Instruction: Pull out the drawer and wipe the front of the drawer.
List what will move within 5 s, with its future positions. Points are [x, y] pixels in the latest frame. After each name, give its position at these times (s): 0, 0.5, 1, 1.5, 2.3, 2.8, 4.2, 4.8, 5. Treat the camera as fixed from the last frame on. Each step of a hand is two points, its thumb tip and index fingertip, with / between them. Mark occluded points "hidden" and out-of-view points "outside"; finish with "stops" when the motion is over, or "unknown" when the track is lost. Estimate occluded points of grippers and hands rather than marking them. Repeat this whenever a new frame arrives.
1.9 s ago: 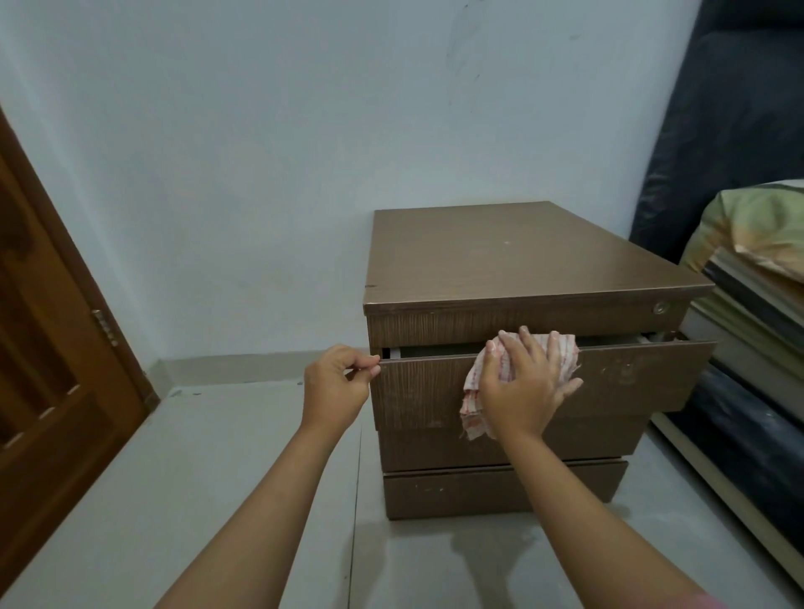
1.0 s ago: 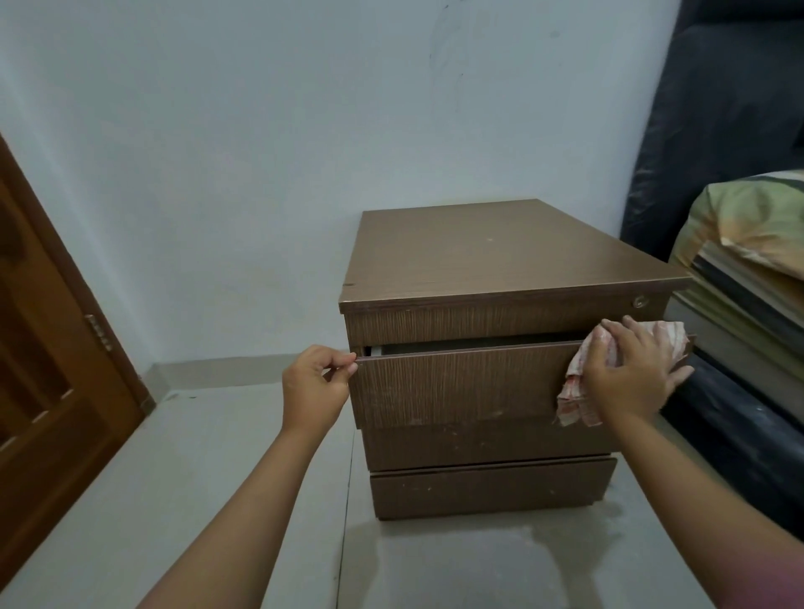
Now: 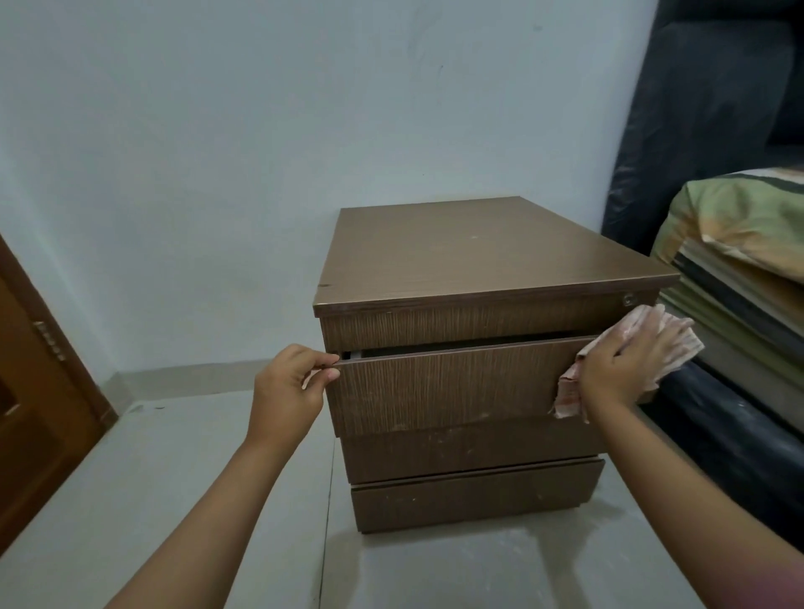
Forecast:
pink striped cloth: [626, 355] [604, 395] [568, 364] [622, 364] [590, 377] [531, 369] [594, 372] [599, 372] [550, 379]
right hand: [626, 329]/[658, 308] [640, 372]/[672, 376] [583, 331]/[627, 322] [632, 333]/[660, 313] [614, 343]/[649, 363] [534, 336]/[567, 317] [600, 334]/[642, 339] [600, 338]/[650, 337] [525, 357]/[573, 335]

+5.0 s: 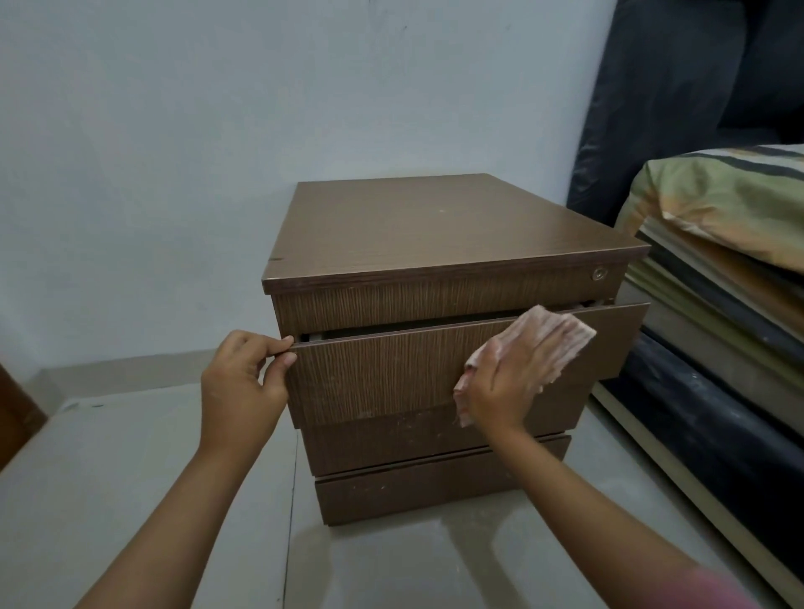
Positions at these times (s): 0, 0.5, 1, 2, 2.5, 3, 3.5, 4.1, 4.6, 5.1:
pink striped cloth: [523, 357] [521, 360] [475, 372] [448, 367] [382, 382] [355, 370] [349, 400] [355, 375] [473, 371] [426, 366]
brown wood-grain drawer: [469, 364] [469, 364] [468, 367] [463, 366] [458, 368] [459, 368] [454, 367] [453, 366] [462, 365] [485, 364]
left hand: [289, 355]/[291, 343] [290, 354]/[290, 342] [289, 353]/[289, 340] [290, 351]/[292, 341] [291, 353]/[289, 340] [281, 350]/[286, 340] [278, 348]/[283, 340] stops
right hand: [497, 335]/[545, 310] [497, 337]/[547, 315] [433, 374]/[472, 330] [411, 354]/[460, 319] [341, 387]/[376, 342] [310, 369]/[348, 323] [313, 409]/[340, 363] [315, 374]/[354, 329] [433, 375]/[464, 331] [382, 386]/[385, 340]

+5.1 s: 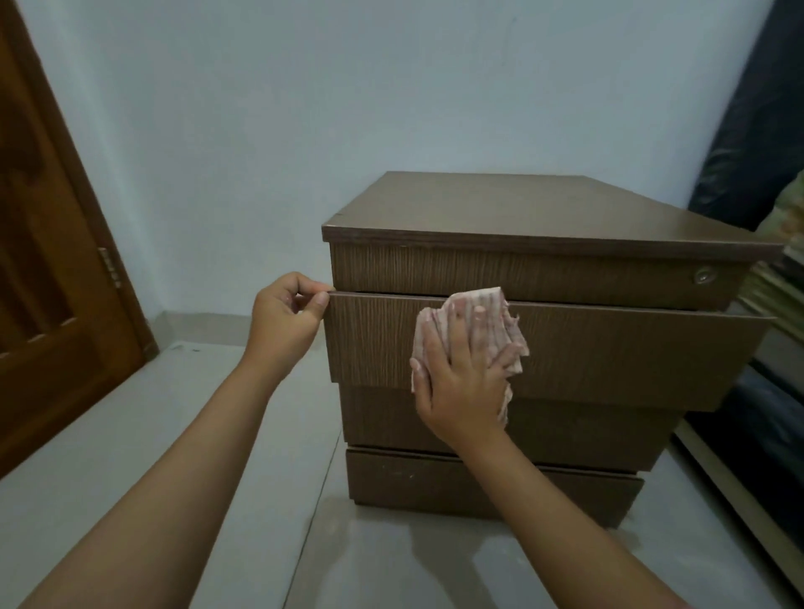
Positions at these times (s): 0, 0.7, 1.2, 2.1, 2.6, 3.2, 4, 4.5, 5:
pink striped cloth: [470, 345] [460, 327] [544, 341] [521, 353] [415, 414] [421, 412] [539, 434] [606, 444] [654, 450]
brown wood-grain drawer: [536, 352] [525, 351] [517, 345] [505, 349] stops
left hand: [323, 294]/[331, 297] [326, 291]/[334, 290] [329, 286]/[335, 277] [349, 385]/[343, 370] [344, 387]/[344, 382] [339, 399]/[338, 394] stops
right hand: [421, 357]/[431, 309] [412, 334]/[425, 286] [496, 349]/[516, 300] [491, 343]/[517, 304] [398, 400]/[428, 364] [385, 410]/[407, 379] [519, 417]/[538, 391] [588, 424]/[608, 397] [641, 426]/[663, 402]

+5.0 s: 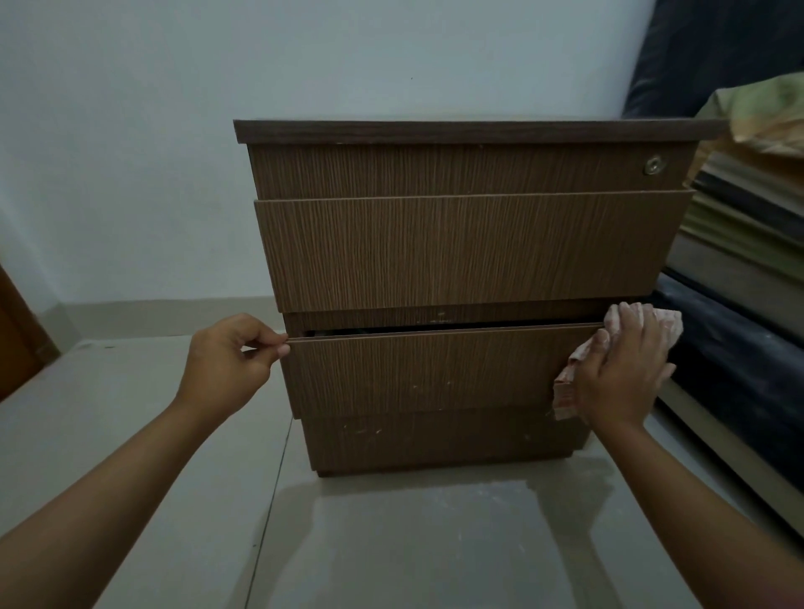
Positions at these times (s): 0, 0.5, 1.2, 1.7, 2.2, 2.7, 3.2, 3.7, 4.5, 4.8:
pink striped cloth: [617, 355] [588, 384] [535, 386] [519, 359] [498, 369] [444, 396] [438, 368] [454, 385] [418, 401] [396, 380]
brown wood-grain drawer: [465, 370] [463, 371] [465, 370] [463, 371] [464, 371] [468, 369] [470, 368] [470, 369] [481, 379] [475, 379]
left hand: [284, 348]/[282, 343] [285, 347]/[283, 342] [286, 346]/[283, 342] [286, 347]/[282, 343] [285, 346]/[282, 342] [285, 346]/[285, 342] [290, 348]/[294, 328] [290, 347]/[294, 335] [286, 355]/[293, 344] [282, 351]/[294, 342]
right hand: [604, 334]/[621, 309] [602, 352]/[646, 354] [513, 362]/[563, 346] [493, 337]/[546, 320] [460, 349]/[515, 317] [413, 384]/[458, 352] [406, 349]/[457, 320] [428, 366]/[476, 340] [384, 388]/[428, 352] [365, 362]/[416, 335]

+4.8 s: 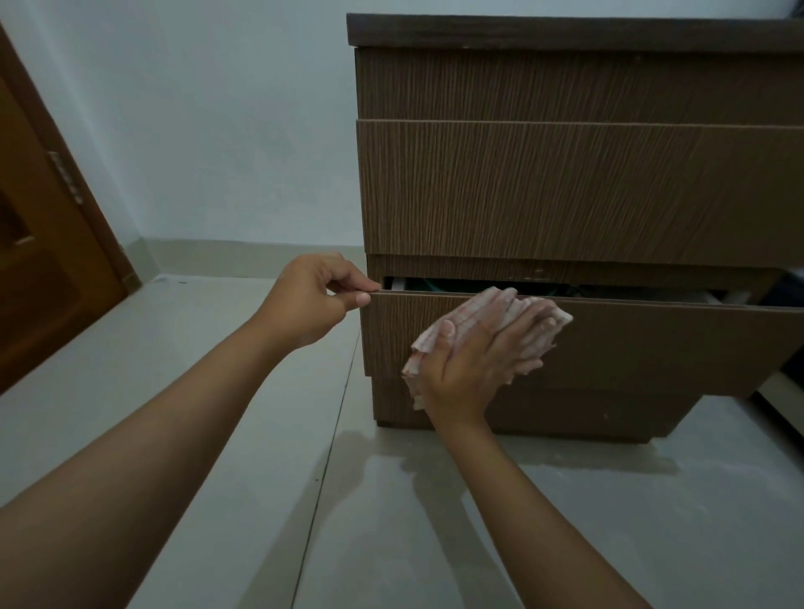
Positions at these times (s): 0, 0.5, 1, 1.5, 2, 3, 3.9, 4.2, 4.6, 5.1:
pink striped cloth: [485, 338] [419, 362] [564, 355] [571, 329] [567, 323] [524, 369] [419, 395] [453, 401] [507, 405] [575, 413]
brown wood-grain drawer: [583, 345] [576, 345] [580, 345] [570, 328] [563, 321] stops
brown wood-grain drawer: [530, 408] [530, 408] [530, 408] [530, 408] [530, 408] [530, 400] [540, 426] stops
left hand: [367, 293]/[381, 285] [367, 293]/[380, 285] [365, 294]/[379, 287] [365, 280]/[374, 271] [364, 281]/[377, 260] [372, 371]/[376, 360] [370, 391]/[372, 385] stops
right hand: [452, 314]/[511, 291] [383, 355]/[420, 319] [531, 332]/[594, 307] [546, 303]/[613, 283] [539, 297]/[603, 279] [512, 356]/[541, 328] [387, 395]/[406, 366] [427, 397]/[449, 366] [483, 398]/[504, 371] [556, 400]/[570, 377]

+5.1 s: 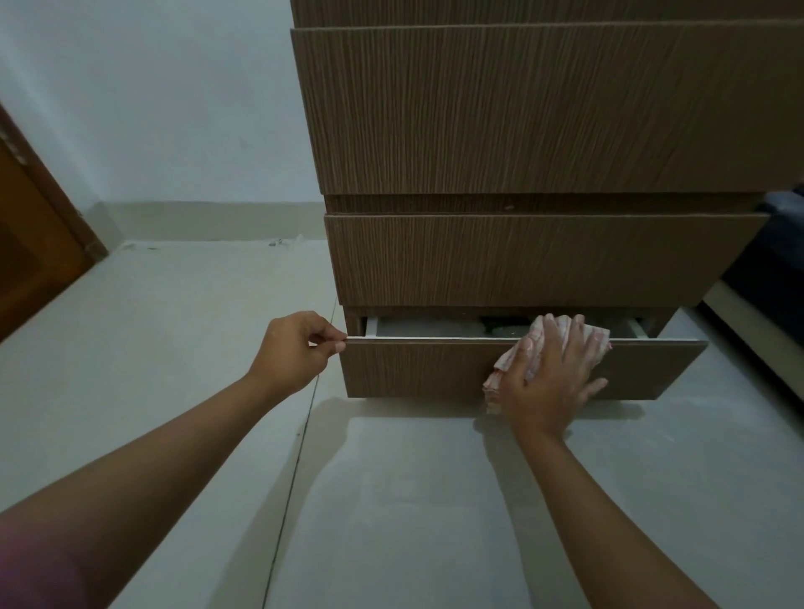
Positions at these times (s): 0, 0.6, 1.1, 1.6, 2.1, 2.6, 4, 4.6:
pink striped cloth: [548, 355] [635, 360] [619, 358] [625, 378] [547, 385] [521, 357] [460, 379] [385, 372]
right hand: [529, 344]/[545, 321] [624, 342]/[640, 322] [624, 335]/[670, 341] [657, 357]/[689, 373] [570, 364]/[604, 375] [527, 329]/[575, 338] [442, 357]/[496, 357] [356, 358]/[412, 345]

